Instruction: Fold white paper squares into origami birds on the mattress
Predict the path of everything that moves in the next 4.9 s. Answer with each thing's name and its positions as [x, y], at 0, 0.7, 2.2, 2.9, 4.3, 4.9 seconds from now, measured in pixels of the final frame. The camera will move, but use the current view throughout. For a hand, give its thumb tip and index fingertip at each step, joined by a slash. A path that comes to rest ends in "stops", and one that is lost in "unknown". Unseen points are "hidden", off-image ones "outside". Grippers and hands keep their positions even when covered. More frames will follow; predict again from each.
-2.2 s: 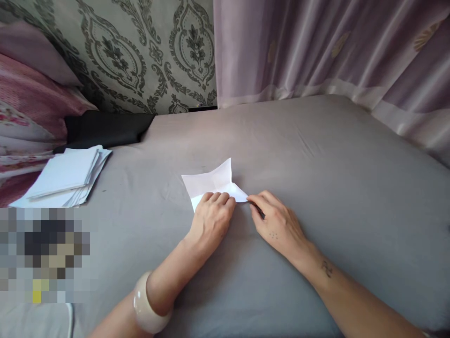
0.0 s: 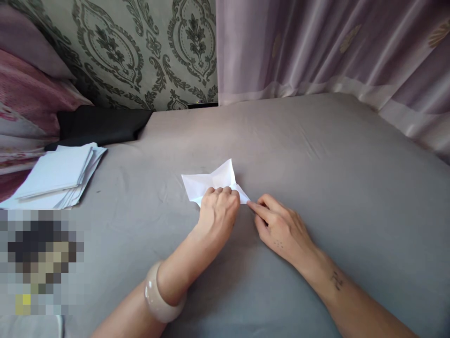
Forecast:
white folded origami paper: [214, 184] [215, 184] [217, 185] [217, 184] [217, 188] [205, 193]
left hand: [227, 203]/[231, 209] [227, 203]/[233, 209] [198, 199]/[199, 198] [199, 193]/[196, 195] [205, 198]/[211, 200] [180, 223]/[185, 225]
right hand: [262, 214]/[246, 206] [260, 215]/[240, 202] [239, 224]/[236, 205] [234, 219]/[233, 199] [243, 219]/[238, 215] [214, 215]/[206, 216]

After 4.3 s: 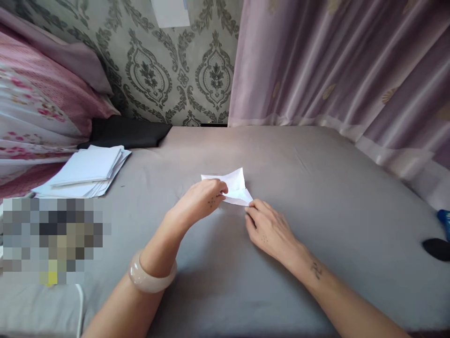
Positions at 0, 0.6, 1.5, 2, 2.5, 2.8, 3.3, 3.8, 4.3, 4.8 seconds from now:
white folded origami paper: [231, 188] [219, 192] [220, 188] [218, 187] [216, 188] [216, 188] [217, 190] [214, 188] [219, 189] [220, 190]
left hand: [222, 194]/[225, 197] [197, 216]/[200, 218] [209, 210]/[202, 215] [199, 210]/[202, 214] [199, 210]/[199, 214] [200, 214]/[211, 214] [209, 217]/[215, 217] [210, 215]/[219, 210] [208, 215]/[222, 207] [204, 218]/[225, 206]
right hand: [250, 215]/[246, 213] [226, 210]/[218, 212] [218, 205]/[224, 213] [217, 203]/[226, 211] [216, 203]/[223, 207] [216, 203]/[223, 204] [231, 189]/[223, 190] [215, 194]/[209, 195] [235, 204]/[225, 202] [235, 206]/[224, 202]

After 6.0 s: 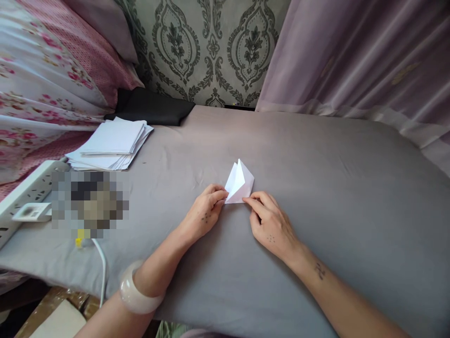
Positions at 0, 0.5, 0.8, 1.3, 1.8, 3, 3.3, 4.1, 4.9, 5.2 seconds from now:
left hand: [223, 201]/[232, 203] [233, 201]/[231, 207] [230, 201]/[226, 211] [229, 199]/[226, 209] [227, 198]/[226, 206] [223, 202]/[222, 206] [220, 204]/[221, 206] [203, 188]/[204, 195] [206, 191]/[209, 195] [211, 200]/[226, 196]
right hand: [258, 211]/[242, 201] [258, 212]/[243, 202] [260, 210]/[245, 197] [252, 217]/[241, 203] [247, 224]/[242, 205] [235, 216]/[236, 203] [232, 219]/[233, 203] [226, 222]/[226, 202] [229, 224]/[234, 206] [243, 221]/[244, 206]

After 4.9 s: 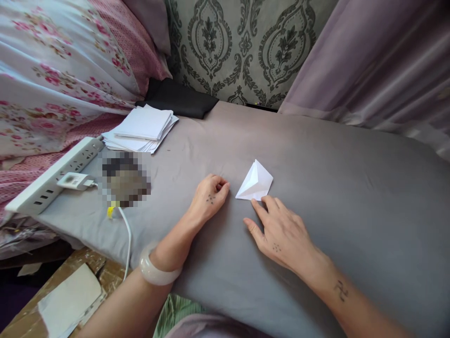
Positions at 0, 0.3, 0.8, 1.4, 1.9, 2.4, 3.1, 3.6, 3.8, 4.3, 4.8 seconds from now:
white folded origami paper: [255, 182] [257, 183] [264, 182] [278, 190] [270, 181] [266, 180] stops
left hand: [227, 185]/[229, 189] [230, 194]/[245, 193] [259, 210]/[264, 196] [254, 205]/[274, 200] [268, 204]/[269, 207] [270, 203]/[271, 208] [283, 197]/[276, 203] [278, 199]/[276, 204] [278, 199]/[275, 204] [281, 204]/[278, 209] [283, 206]/[280, 209]
right hand: [248, 219]/[253, 203] [262, 218]/[263, 205] [281, 210]/[304, 187] [298, 190]/[295, 186] [307, 196]/[303, 186] [300, 216]/[286, 209] [294, 205]/[290, 209] [303, 210]/[293, 206] [302, 214]/[288, 202] [305, 222]/[289, 212] [307, 224]/[291, 212]

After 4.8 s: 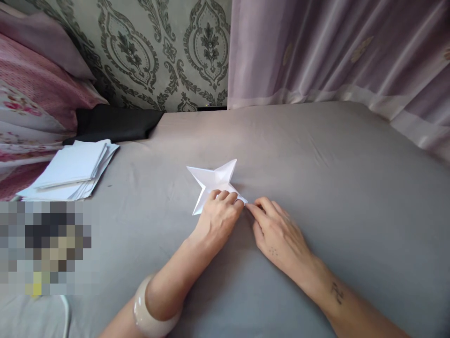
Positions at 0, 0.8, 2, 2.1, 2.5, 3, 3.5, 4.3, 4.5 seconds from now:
white folded origami paper: [214, 185] [215, 180] [215, 180] [215, 180] [218, 182] [219, 182] [221, 181] stops
left hand: [237, 208]/[237, 211] [235, 202]/[236, 209] [234, 200]/[238, 206] [233, 201]/[236, 207] [216, 199]/[215, 205] [219, 194]/[214, 197] [215, 186]/[212, 186] [217, 183]/[213, 182] [216, 182]/[213, 181]
right hand: [262, 219]/[246, 211] [262, 216]/[248, 211] [259, 211]/[246, 198] [256, 214]/[243, 204] [249, 221]/[237, 207] [241, 222]/[236, 207] [235, 219]/[235, 202] [239, 224]/[234, 204] [237, 224]/[234, 202]

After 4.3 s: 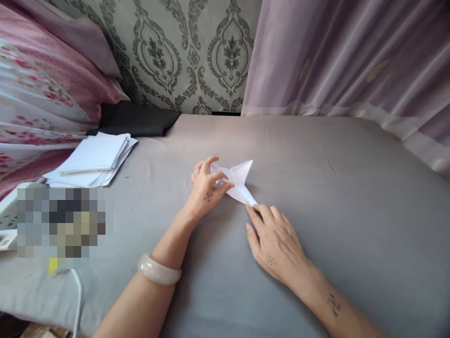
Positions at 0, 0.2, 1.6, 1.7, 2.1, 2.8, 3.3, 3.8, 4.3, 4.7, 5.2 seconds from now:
white folded origami paper: [236, 182] [236, 182] [234, 181] [235, 182] [233, 187] [223, 187] [219, 184] [218, 183] [220, 183] [218, 188] [218, 187]
left hand: [230, 184]/[227, 183] [230, 183]/[226, 182] [222, 180]/[224, 180] [223, 182]/[224, 181] [215, 195]/[216, 197] [199, 215]/[204, 214] [197, 214]/[202, 211] [198, 206]/[199, 212] [205, 215]/[210, 219] [216, 220]/[215, 217] [221, 220]/[221, 205]
right hand: [250, 226]/[246, 207] [248, 226]/[246, 204] [233, 218]/[240, 198] [233, 221]/[243, 205] [251, 215]/[253, 221] [222, 211]/[222, 216] [216, 201]/[221, 209] [215, 200]/[219, 205] [217, 201]/[217, 205] [216, 177]/[223, 186] [230, 191]/[229, 195]

